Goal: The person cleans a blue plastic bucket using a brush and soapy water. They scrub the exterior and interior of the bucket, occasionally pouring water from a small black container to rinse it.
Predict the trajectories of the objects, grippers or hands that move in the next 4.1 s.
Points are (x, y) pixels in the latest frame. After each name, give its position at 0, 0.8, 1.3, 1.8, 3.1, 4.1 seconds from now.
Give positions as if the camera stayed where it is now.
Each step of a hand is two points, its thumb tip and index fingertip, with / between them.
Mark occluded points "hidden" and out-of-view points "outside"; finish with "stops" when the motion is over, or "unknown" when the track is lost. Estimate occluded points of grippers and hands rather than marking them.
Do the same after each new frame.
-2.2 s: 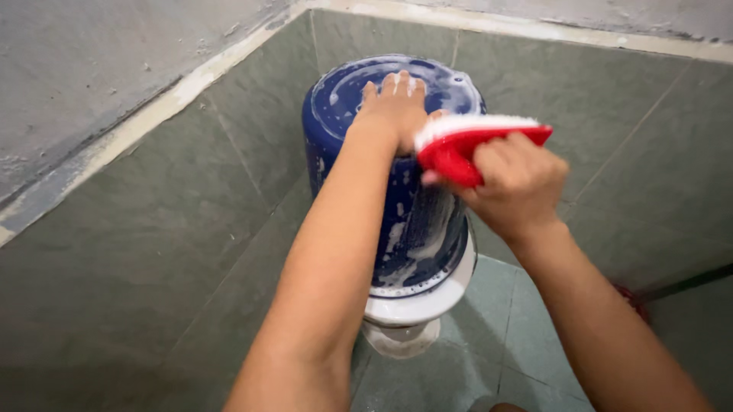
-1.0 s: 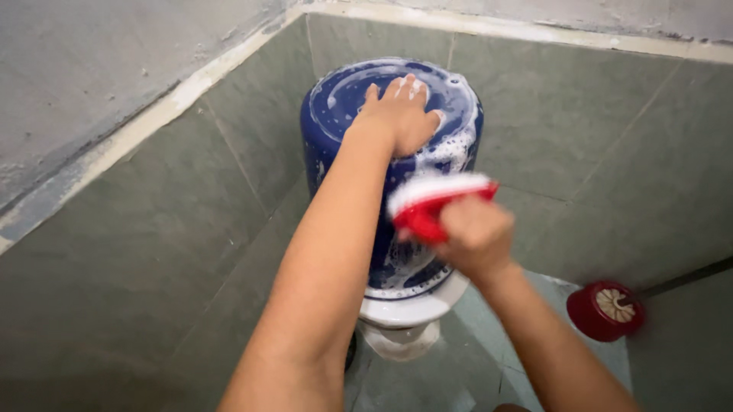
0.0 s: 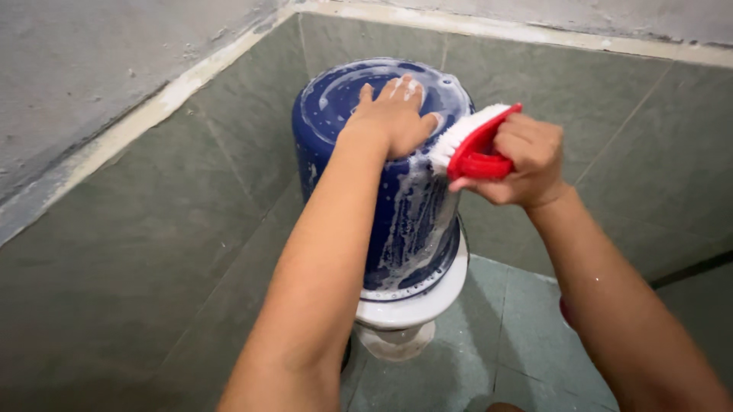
blue plastic bucket: (385, 174) (382, 167) (387, 170) (385, 170) (420, 203) (405, 169)
red scrub brush with white bristles: (475, 143) (410, 271) (398, 280) (400, 261) (393, 329) (402, 293)
left hand: (436, 118)/(416, 84) (431, 114)/(412, 85) (433, 116)/(417, 84) (428, 112)/(414, 81) (447, 140)/(441, 109) (440, 120)/(398, 78)
right hand: (452, 194)/(503, 167) (401, 280)/(405, 283) (372, 304)/(365, 283) (373, 288)/(369, 267) (366, 331)/(364, 313) (387, 306)/(380, 287)

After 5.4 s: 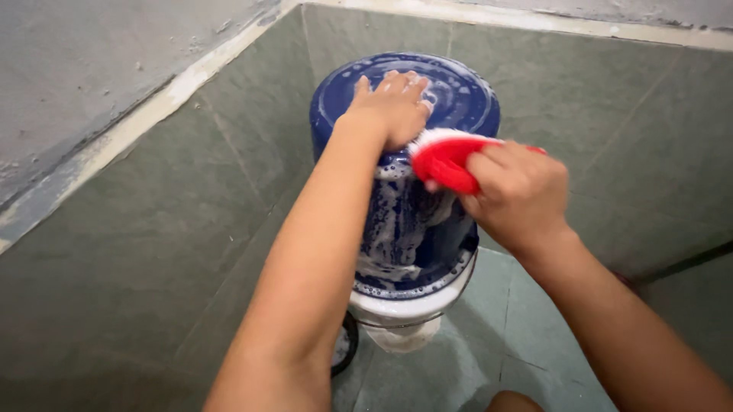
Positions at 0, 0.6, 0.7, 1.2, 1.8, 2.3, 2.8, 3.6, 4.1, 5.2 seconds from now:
red scrub brush with white bristles: (464, 157) (444, 187) (439, 238) (424, 260) (436, 257) (425, 260) (415, 263) (484, 178) (467, 199) (441, 278)
left hand: (423, 106)/(422, 78) (427, 106)/(426, 80) (428, 105)/(426, 78) (442, 112)/(422, 74) (440, 113)/(423, 76) (442, 113)/(425, 75) (443, 111)/(427, 75) (442, 112)/(426, 77) (440, 111)/(428, 75) (446, 113)/(436, 76)
right hand: (446, 189)/(481, 194) (447, 210)/(456, 215) (439, 250)/(446, 255) (415, 280)/(416, 278) (428, 275)/(434, 274) (414, 272)/(420, 271) (403, 284)/(404, 279) (483, 196)/(497, 209) (476, 213)/(482, 220) (422, 315)/(429, 296)

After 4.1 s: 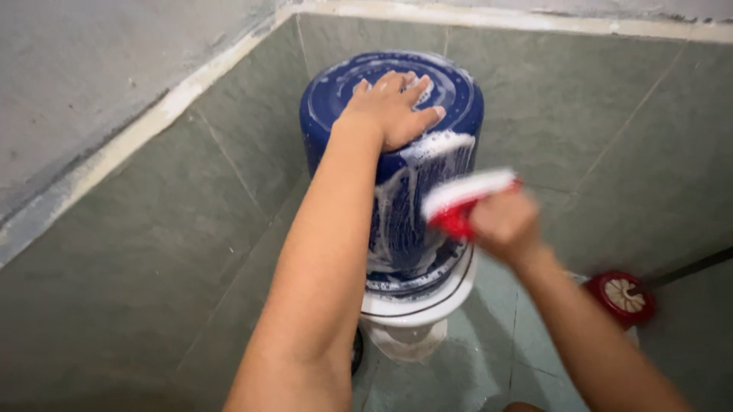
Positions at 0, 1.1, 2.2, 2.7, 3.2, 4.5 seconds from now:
blue plastic bucket: (394, 172) (398, 167) (413, 178) (404, 181) (404, 167) (404, 175)
red scrub brush with white bristles: (467, 200) (444, 281) (419, 303) (384, 305) (425, 249) (413, 298)
left hand: (438, 112)/(425, 76) (443, 115)/(432, 77) (428, 113)/(426, 91) (431, 110)/(400, 79) (443, 108)/(415, 77) (443, 109)/(422, 84)
right hand: (477, 214)/(484, 221) (426, 318)/(432, 299) (404, 336)/(402, 319) (369, 326)/(360, 305) (412, 281)/(425, 271) (388, 324)/(388, 297)

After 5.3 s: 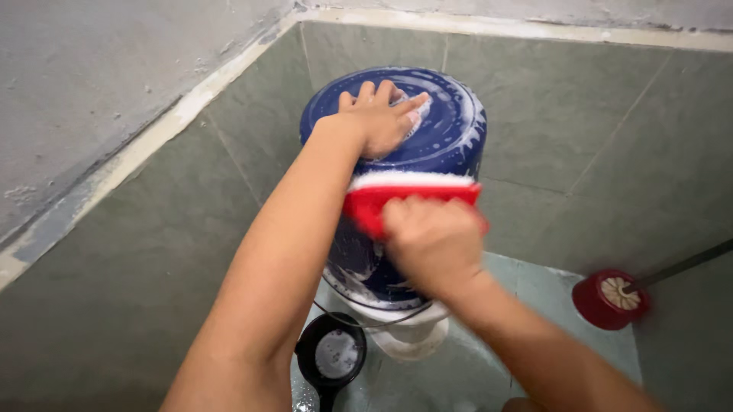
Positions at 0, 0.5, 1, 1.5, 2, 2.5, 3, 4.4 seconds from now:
red scrub brush with white bristles: (412, 199) (406, 207) (395, 257) (392, 261) (388, 270) (393, 260) (390, 262) (465, 180)
left hand: (415, 120)/(426, 95) (414, 122)/(424, 93) (424, 125)/(431, 96) (433, 131)/(434, 95) (434, 129)/(433, 95) (433, 126)/(434, 95) (432, 123)/(434, 92) unknown
right hand: (402, 230)/(406, 231) (390, 232)/(394, 233) (381, 289)/(384, 282) (379, 284)/(384, 283) (375, 296)/(379, 293) (378, 283)/(381, 283) (367, 289)/(368, 283) (473, 205)/(483, 207)

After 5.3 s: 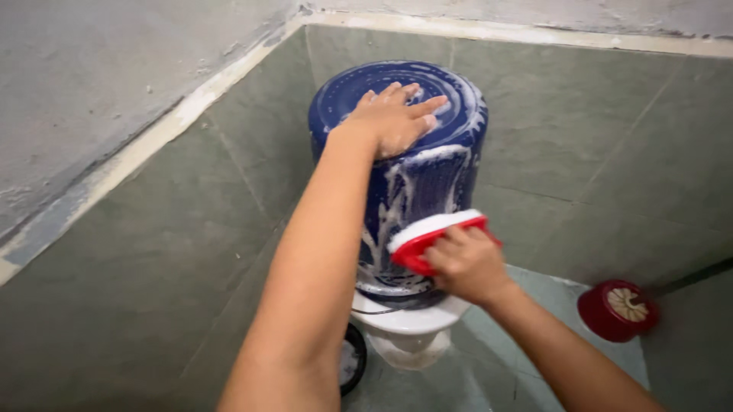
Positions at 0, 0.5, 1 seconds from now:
red scrub brush with white bristles: (438, 237) (403, 255) (400, 254)
left hand: (434, 121)/(444, 96) (434, 118)/(441, 91) (431, 120)/(429, 91)
right hand: (441, 254)/(441, 252) (389, 279)/(392, 276) (378, 280)/(379, 274)

